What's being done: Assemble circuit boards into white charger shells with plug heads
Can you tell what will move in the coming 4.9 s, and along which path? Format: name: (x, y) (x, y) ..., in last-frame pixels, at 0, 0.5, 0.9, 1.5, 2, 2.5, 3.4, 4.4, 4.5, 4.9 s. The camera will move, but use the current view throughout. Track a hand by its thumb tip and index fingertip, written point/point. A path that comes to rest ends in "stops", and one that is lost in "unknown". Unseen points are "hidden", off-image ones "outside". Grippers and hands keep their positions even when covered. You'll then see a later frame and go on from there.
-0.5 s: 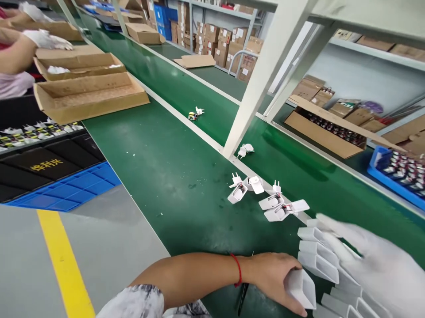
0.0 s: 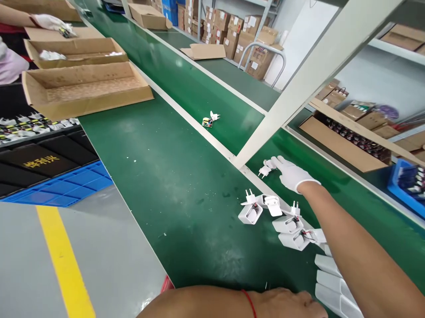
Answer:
white charger shell: outside outside outside outside (321, 312) (317, 308) (321, 314) (317, 306) stops
circuit board with plug head: (268, 167) (302, 170) hidden hidden outside outside outside outside outside outside
right hand: (281, 175)/(271, 159) (288, 178)/(287, 172) outside/(399, 281) outside outside outside/(363, 313) outside outside/(359, 308) outside/(359, 310) outside/(353, 304)

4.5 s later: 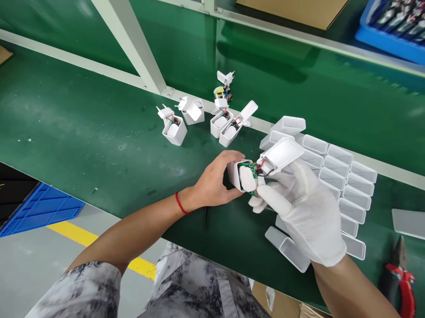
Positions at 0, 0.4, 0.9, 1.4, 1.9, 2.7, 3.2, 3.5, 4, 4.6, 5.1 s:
right hand: (253, 181)/(264, 155) (251, 179)/(262, 154) (254, 183)/(262, 161) (251, 182)/(261, 159) (251, 184)/(261, 166) (252, 184)/(262, 165) (253, 183)/(262, 166) (252, 185)/(260, 166) (251, 184)/(260, 166) (261, 185)/(266, 157) (241, 187)/(246, 157)

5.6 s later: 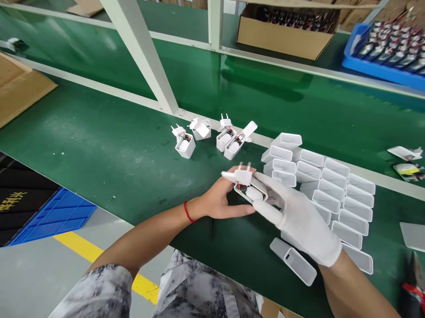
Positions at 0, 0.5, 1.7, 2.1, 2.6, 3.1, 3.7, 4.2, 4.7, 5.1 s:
white charger shell: (251, 191) (255, 189) (257, 192) (257, 192) (252, 196) (250, 200) (253, 202) (250, 191) (259, 189) (256, 191)
circuit board with plug head: (250, 188) (251, 190) (252, 193) (252, 192) (253, 193) (256, 203) (254, 196) (252, 183) (258, 170) (249, 175)
left hand: (254, 213)/(258, 174) (254, 208)/(262, 176) (253, 208)/(259, 182) (253, 198)/(258, 186) (250, 197)/(249, 192) (250, 206)/(253, 202) (251, 192)/(244, 197) (248, 174)/(239, 190) (245, 178)/(242, 200) (243, 174)/(242, 201)
right hand: (250, 195)/(245, 174) (253, 190)/(253, 167) (253, 189)/(249, 173) (258, 190)/(247, 174) (248, 196)/(238, 182) (246, 202)/(244, 207) (250, 192)/(238, 182) (259, 194)/(248, 177) (268, 182)/(260, 172) (263, 180)/(254, 179)

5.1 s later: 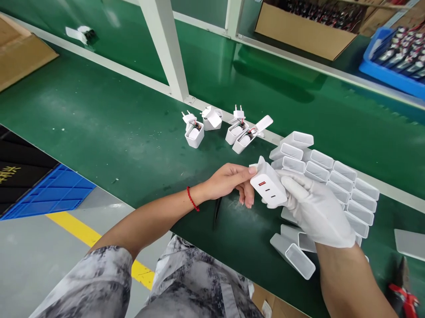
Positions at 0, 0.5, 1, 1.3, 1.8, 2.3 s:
white charger shell: (268, 185) (266, 182) (263, 186) (269, 180) (267, 175) hidden
circuit board with plug head: (262, 169) (268, 172) (260, 178) (261, 176) (261, 175) hidden
left hand: (260, 166)/(252, 194) (264, 181)/(265, 165) (261, 180)/(261, 157) (260, 195)/(263, 144) (257, 185)/(268, 176) (260, 208)/(255, 209)
right hand: (278, 175)/(265, 174) (264, 182)/(261, 173) (262, 186)/(253, 185) (271, 181)/(262, 177) (275, 179)/(265, 176) unknown

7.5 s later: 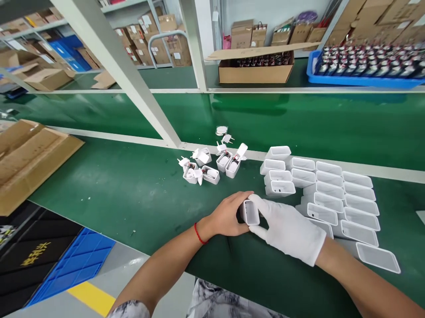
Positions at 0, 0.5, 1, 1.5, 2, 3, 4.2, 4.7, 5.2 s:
circuit board with plug head: (223, 133) (223, 133) (223, 133) (223, 133) (232, 145) (273, 199) (263, 211) stops
left hand: (253, 227)/(256, 193) (252, 225)/(257, 194) (255, 226)/(258, 197) (255, 227)/(258, 199) (256, 230)/(258, 199) (255, 218)/(249, 192) (261, 222)/(260, 195) stops
right hand: (256, 218)/(250, 210) (254, 218)/(248, 206) (258, 220)/(250, 199) (287, 144)/(284, 137) unknown

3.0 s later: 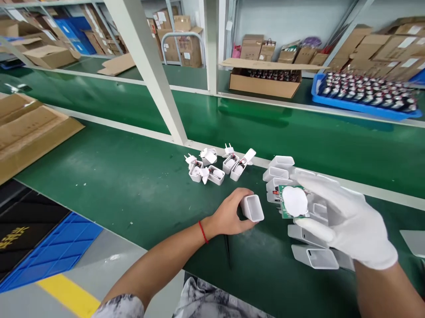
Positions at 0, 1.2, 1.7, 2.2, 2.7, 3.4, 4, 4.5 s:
white charger shell: (252, 208) (255, 212) (255, 211) (255, 211) (254, 212) (254, 212) (248, 199) (255, 214)
circuit board with plug head: (293, 201) (269, 213) (267, 212) (268, 212) (268, 212) (265, 213) (243, 191) (259, 208)
left hand: (258, 221)/(254, 195) (263, 226)/(266, 200) (263, 225)/(265, 200) (262, 226)/(265, 200) (262, 226)/(265, 200) (262, 227)/(265, 201) (258, 213)/(247, 190) (264, 233)/(259, 203)
right hand: (293, 209)/(290, 179) (276, 219)/(273, 218) (273, 216)/(272, 216) (274, 216)/(274, 218) (275, 217)/(273, 218) (270, 220)/(265, 216) (269, 209)/(270, 184) (262, 212)/(259, 190)

